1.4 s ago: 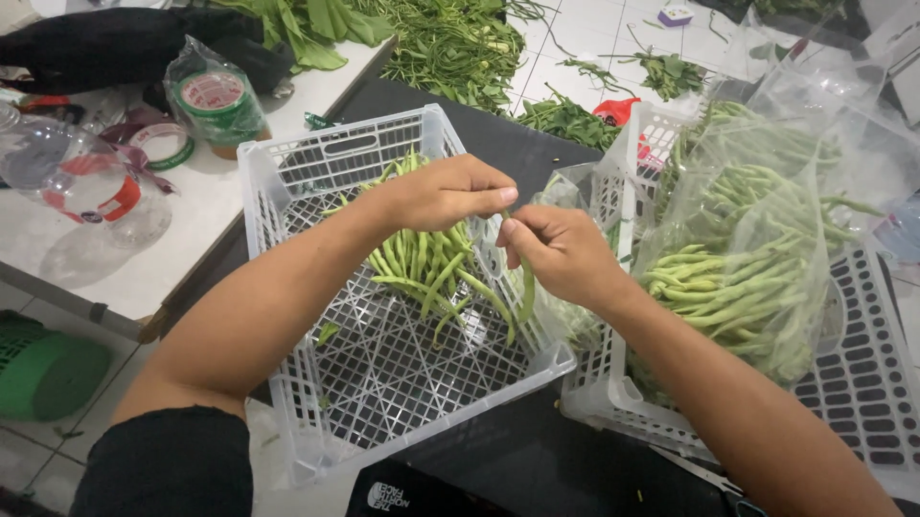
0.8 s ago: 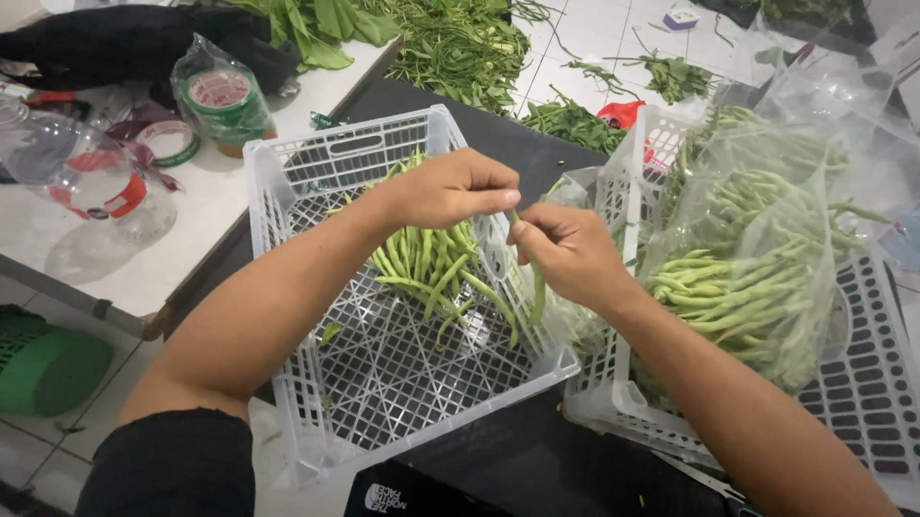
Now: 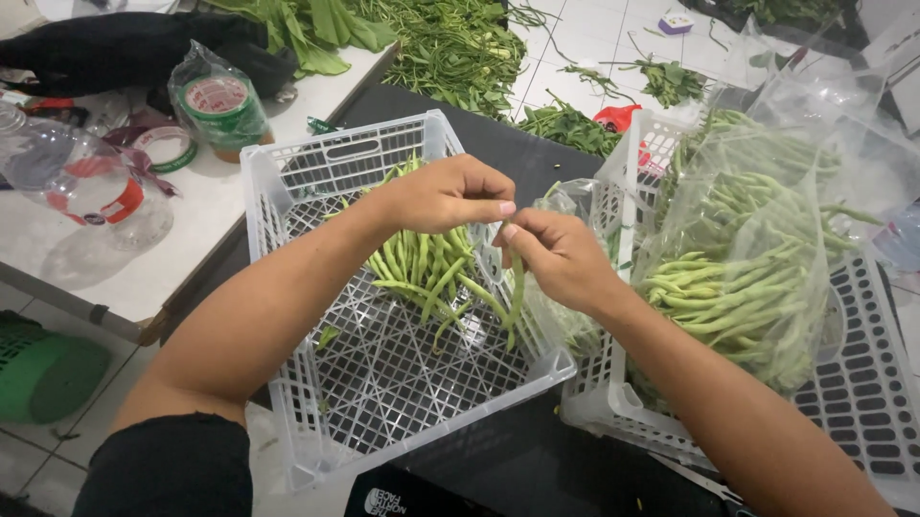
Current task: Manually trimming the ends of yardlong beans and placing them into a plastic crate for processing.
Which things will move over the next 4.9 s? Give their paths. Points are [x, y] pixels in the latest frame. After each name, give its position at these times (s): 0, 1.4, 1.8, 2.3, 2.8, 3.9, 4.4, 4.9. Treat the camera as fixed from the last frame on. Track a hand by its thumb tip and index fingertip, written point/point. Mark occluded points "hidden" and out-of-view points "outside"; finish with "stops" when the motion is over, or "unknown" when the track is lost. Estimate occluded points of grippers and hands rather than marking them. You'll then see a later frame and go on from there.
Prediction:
green bean: [517, 276] [529, 284] [529, 290] [526, 284] [520, 280] [509, 276] [511, 242] [505, 218]
left hand: [510, 207]/[496, 229] [513, 208]/[501, 232] [513, 210]/[498, 232] [519, 204]/[499, 232] [523, 213]/[494, 240] [520, 209]/[491, 238] [517, 187]/[482, 216] [501, 158]/[477, 193]
right hand: [506, 225]/[499, 251] [513, 224]/[504, 240] [505, 227]/[500, 247] [507, 225]/[502, 253] [503, 230]/[502, 263] [485, 235]/[494, 280] [487, 239]/[496, 282] [490, 254]/[500, 289]

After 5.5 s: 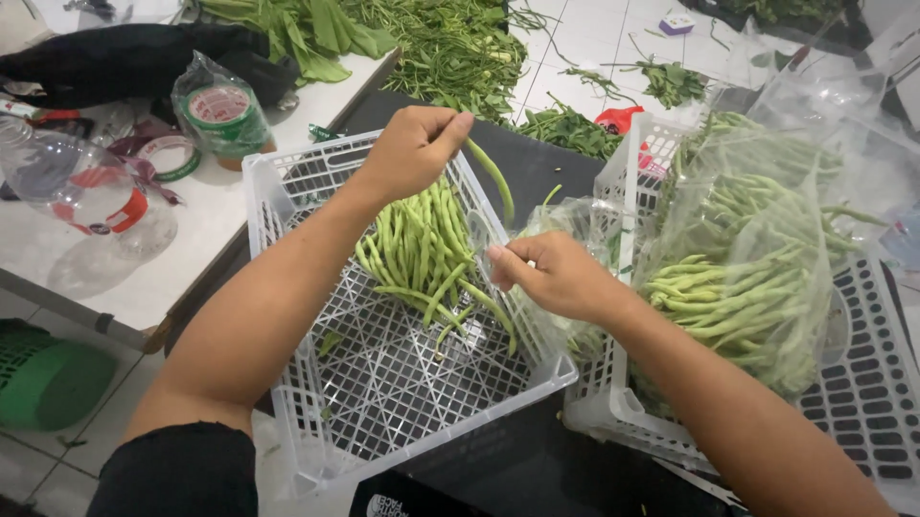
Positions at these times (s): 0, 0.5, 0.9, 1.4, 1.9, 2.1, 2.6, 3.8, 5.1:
green bean: [492, 171] [493, 172] [497, 191] [503, 250] [502, 244] hidden hidden [521, 188] hidden
left hand: [470, 117]/[450, 160] [465, 107]/[440, 157] [497, 137]/[489, 115] [532, 218]/[490, 229] [525, 197]/[478, 235] [529, 197]/[482, 233] [530, 197]/[497, 226] [508, 194]/[490, 210] [473, 170]/[458, 212]
right hand: [488, 248]/[493, 285] [495, 236]/[505, 252] [501, 232]/[525, 277] [498, 260]/[529, 293] [499, 252]/[523, 275] [502, 247]/[527, 273] [510, 234]/[527, 262] [575, 186]/[560, 208] [558, 309]/[558, 274]

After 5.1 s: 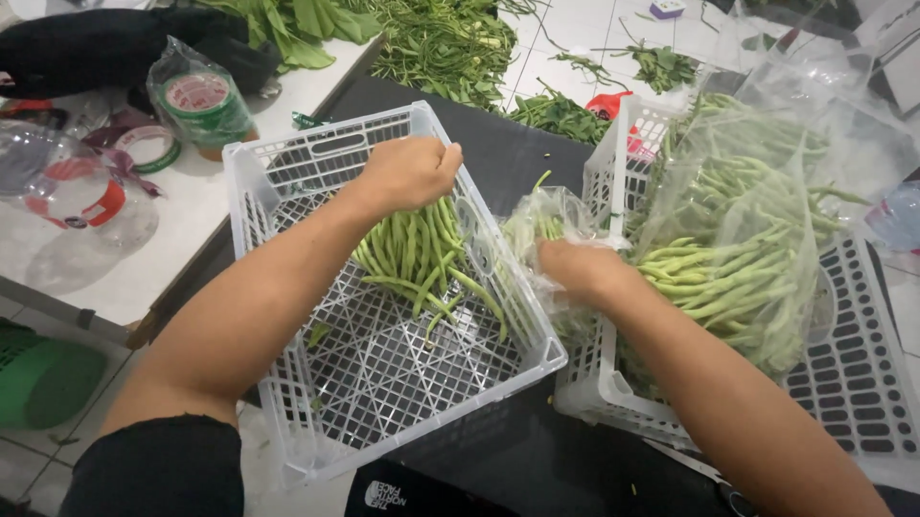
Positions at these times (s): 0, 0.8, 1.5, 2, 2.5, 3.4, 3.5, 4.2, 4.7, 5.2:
green bean: hidden hidden [539, 174] [485, 173] [466, 173] [464, 177] [467, 174] [494, 198] [497, 208] [521, 212]
left hand: [460, 154]/[446, 198] [480, 136]/[464, 197] [501, 178]/[507, 106] [468, 165]/[511, 106] [442, 128]/[506, 141] [445, 120]/[486, 187] [447, 124]/[496, 184] [464, 147]/[533, 167] [464, 143]/[531, 173] [473, 157]/[542, 154]
right hand: [549, 295]/[548, 260] [542, 249]/[551, 264] [559, 191]/[548, 163] [512, 194]/[507, 168] [492, 214]/[498, 211] [509, 214]/[521, 240] [516, 202]/[520, 235] [506, 209]/[521, 244] [517, 204]/[506, 267] [506, 207]/[496, 237]

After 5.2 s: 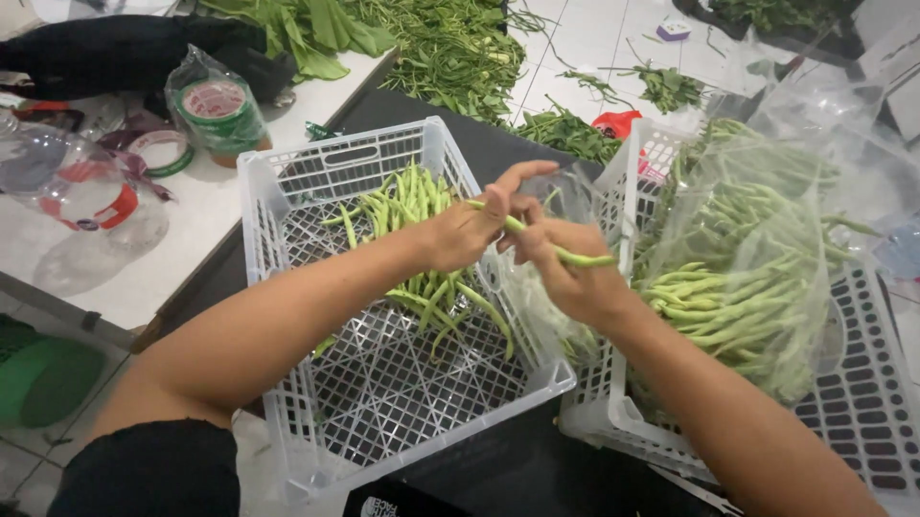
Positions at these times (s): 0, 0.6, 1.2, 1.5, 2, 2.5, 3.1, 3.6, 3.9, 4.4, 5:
green bean: [538, 237] [580, 231] [587, 251] [584, 250] [591, 245] [586, 244] [586, 241] [579, 242] [571, 234] [562, 237] [552, 218]
left hand: [495, 182]/[560, 179] [516, 186]/[507, 204] [531, 214]/[521, 235] [525, 230]/[527, 240] [529, 233]/[528, 246] [521, 216]/[522, 228] [527, 211]/[527, 225] [527, 208]/[529, 217] [528, 214]/[528, 219] [530, 220]/[531, 224] [522, 210]/[523, 208]
right hand: [524, 231]/[511, 260] [555, 206]/[557, 260] [533, 223]/[536, 249] [533, 227]/[529, 242] [533, 230]/[532, 245] [539, 221]/[534, 240] [540, 217]/[537, 238] [539, 216]/[532, 233] [536, 220]/[536, 233] [534, 224]/[531, 237] [540, 218]/[540, 219]

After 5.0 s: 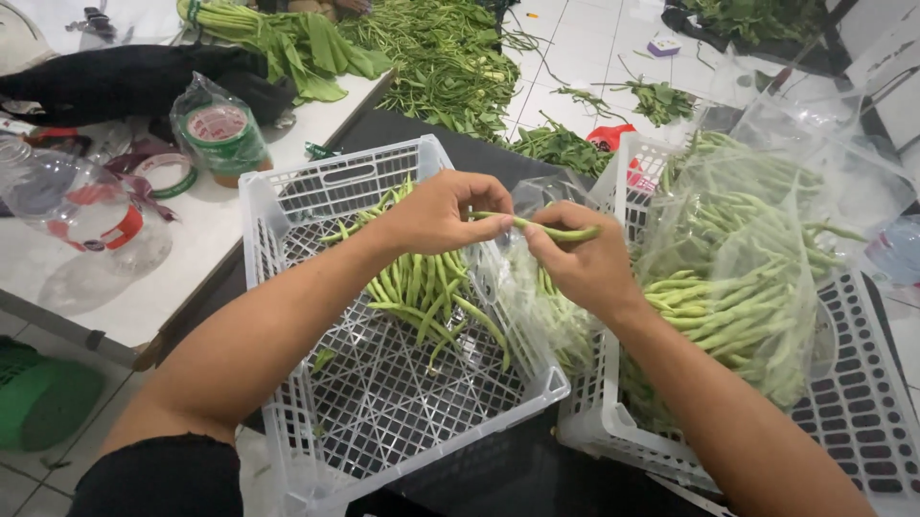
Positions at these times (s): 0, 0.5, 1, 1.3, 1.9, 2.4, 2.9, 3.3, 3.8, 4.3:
green bean: [538, 228] [534, 225] [528, 238] [520, 229] [511, 235] [512, 240] [503, 250] [502, 252] [506, 243] [506, 237]
left hand: [508, 222]/[509, 220] [512, 220]/[513, 219] [512, 242]/[512, 236] [504, 233]/[503, 228] [501, 241]/[500, 238] [508, 251]/[514, 248] [500, 264]/[507, 254] [489, 257]/[493, 254] [497, 245]/[487, 245] [500, 244]/[497, 239]
right hand: [527, 228]/[527, 229] [528, 225]/[526, 224] [519, 235]/[516, 236] [513, 237]/[518, 238] [509, 243]/[507, 243] [506, 248]/[512, 246] [507, 259]/[511, 256] [510, 259]/[512, 259] [516, 256]/[515, 246] [516, 249]/[517, 241]

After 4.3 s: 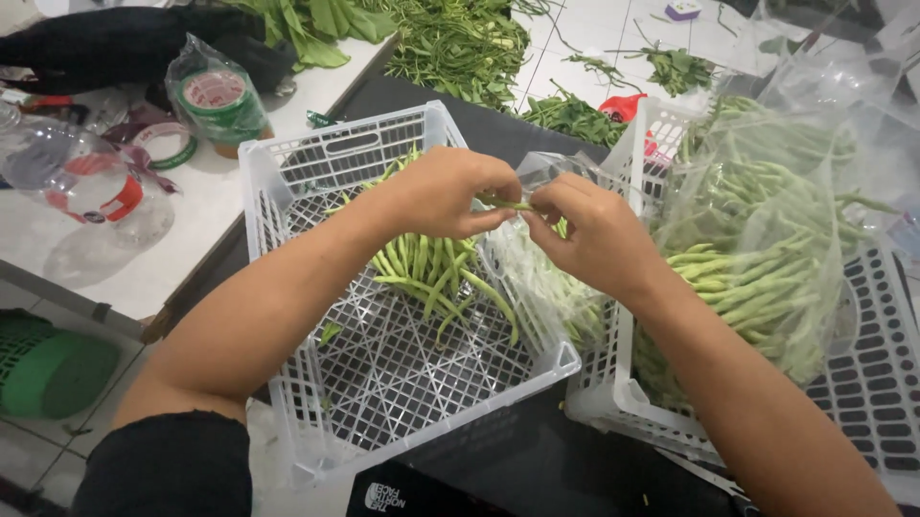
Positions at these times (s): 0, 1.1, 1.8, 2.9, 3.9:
green bean: [517, 205] [523, 196] [542, 184] [532, 235] [536, 203]
left hand: [511, 213]/[508, 207] [518, 201]/[525, 205] [532, 202]/[542, 201] [481, 137]/[471, 171] [538, 216]/[523, 202]
right hand: [528, 218]/[529, 209] [531, 208]/[532, 219] [538, 196]/[529, 153] [539, 196]/[548, 231] [539, 184]/[541, 208]

